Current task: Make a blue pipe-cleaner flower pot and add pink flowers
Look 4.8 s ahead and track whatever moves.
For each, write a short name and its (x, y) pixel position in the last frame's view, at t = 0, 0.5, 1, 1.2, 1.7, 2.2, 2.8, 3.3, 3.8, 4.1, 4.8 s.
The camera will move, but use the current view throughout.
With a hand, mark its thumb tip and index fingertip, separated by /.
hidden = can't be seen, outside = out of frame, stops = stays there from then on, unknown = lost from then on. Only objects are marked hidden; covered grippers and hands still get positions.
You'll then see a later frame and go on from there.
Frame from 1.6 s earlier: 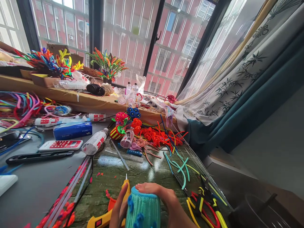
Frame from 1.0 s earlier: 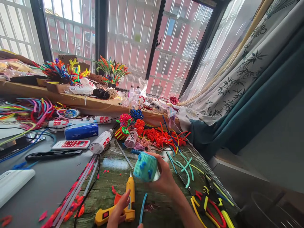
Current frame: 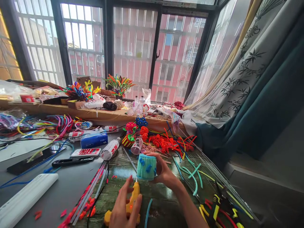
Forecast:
blue pipe-cleaner flower pot: (147, 168) (150, 172) (159, 164) (161, 162) (163, 161) (163, 161) (161, 162) (160, 160) (157, 159) (160, 159) (161, 167)
right hand: (148, 187)/(147, 159) (163, 167)/(149, 152) (166, 155)/(155, 149) (168, 151)/(157, 148) (171, 147)/(160, 144) (171, 146)/(159, 144) (163, 158)/(159, 147) (157, 166)/(162, 142) (151, 167)/(161, 141) (152, 166)/(160, 141) (162, 179)/(164, 154)

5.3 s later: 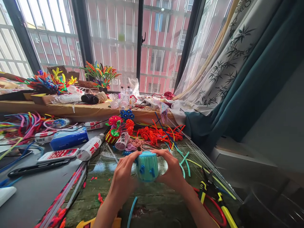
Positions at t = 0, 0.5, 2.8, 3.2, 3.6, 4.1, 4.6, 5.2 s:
blue pipe-cleaner flower pot: (147, 167) (147, 167) (141, 156) (144, 159) (145, 162) (149, 163) (149, 160) (154, 162)
left hand: (136, 172)/(141, 155) (149, 178)/(140, 156) (129, 165)/(141, 152) (132, 168)/(142, 154) (133, 171)/(143, 153) (136, 171)/(147, 157) (136, 168)/(147, 161) (142, 164)/(142, 165)
right hand: (152, 176)/(151, 153) (149, 182)/(149, 155) unknown

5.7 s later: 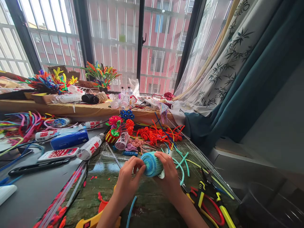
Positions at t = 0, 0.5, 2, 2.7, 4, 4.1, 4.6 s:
left hand: (145, 165)/(144, 172) (138, 160)/(137, 165) (136, 158)/(138, 162) (149, 169)/(147, 182) (154, 173)/(151, 186) (154, 173)/(152, 185) (155, 174)/(152, 189)
right hand: (155, 169)/(155, 155) (158, 172)/(156, 154) (156, 171)/(155, 154) (154, 168)/(152, 170) (151, 176)/(152, 180) stops

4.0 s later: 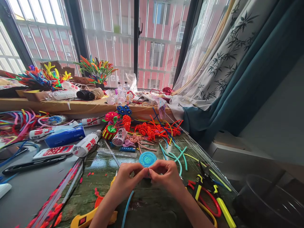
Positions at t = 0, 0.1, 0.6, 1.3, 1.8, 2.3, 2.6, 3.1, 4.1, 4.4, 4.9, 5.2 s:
blue pipe-cleaner flower pot: (148, 164) (148, 164) (148, 164) (148, 164) (148, 164) (148, 164) (148, 164) (148, 164) (148, 164) (146, 165) (143, 163) (142, 160)
left hand: (149, 169)/(147, 181) (150, 169)/(148, 181) (151, 170)/(148, 185) (149, 169)/(148, 180) (149, 169)/(147, 181) (147, 168)/(146, 180) (148, 169)/(147, 182) (150, 171)/(148, 182) (135, 163)/(140, 156) (132, 162)/(138, 154) (140, 158)/(138, 150) (137, 156)/(138, 148)
right hand: (146, 171)/(148, 175) (146, 171)/(148, 175) (145, 171)/(148, 176) (146, 170)/(146, 173) (148, 169)/(149, 172) (150, 165)/(152, 173) (147, 167)/(149, 177) (146, 170)/(147, 173) (182, 203)/(179, 204) (141, 176)/(146, 145) (137, 173)/(144, 146) (135, 176)/(142, 144)

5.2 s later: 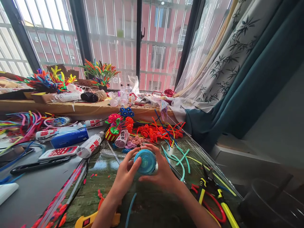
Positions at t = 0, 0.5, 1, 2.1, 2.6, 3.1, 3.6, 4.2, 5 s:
blue pipe-cleaner flower pot: (145, 162) (143, 162) (143, 166) (141, 168) (141, 168) (141, 168) (142, 168) (142, 170) (142, 173)
left hand: (141, 158)/(141, 150) (141, 156)/(138, 147) (143, 158)/(140, 148) (144, 160)/(140, 151) (145, 161)/(138, 149) (146, 161)/(140, 150) (145, 160)/(140, 151) (144, 159)/(144, 154) (147, 163)/(143, 153)
right hand: (139, 178)/(146, 146) (150, 163)/(153, 143) (147, 169)/(151, 146) (147, 174)/(149, 151) (147, 175)/(148, 151) (148, 167)/(150, 151) (147, 166)/(150, 153) (139, 188)/(142, 159) (141, 188)/(141, 160)

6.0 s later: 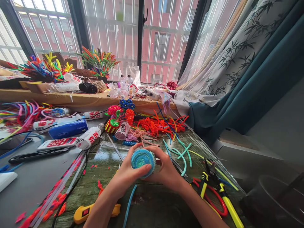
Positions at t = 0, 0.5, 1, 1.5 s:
left hand: (153, 162)/(142, 145) (152, 163)/(142, 146) (148, 157)/(143, 146) (139, 147)/(143, 148)
right hand: (142, 179)/(142, 152) (142, 180)/(142, 152) (142, 179)/(143, 150) (142, 173)/(145, 143)

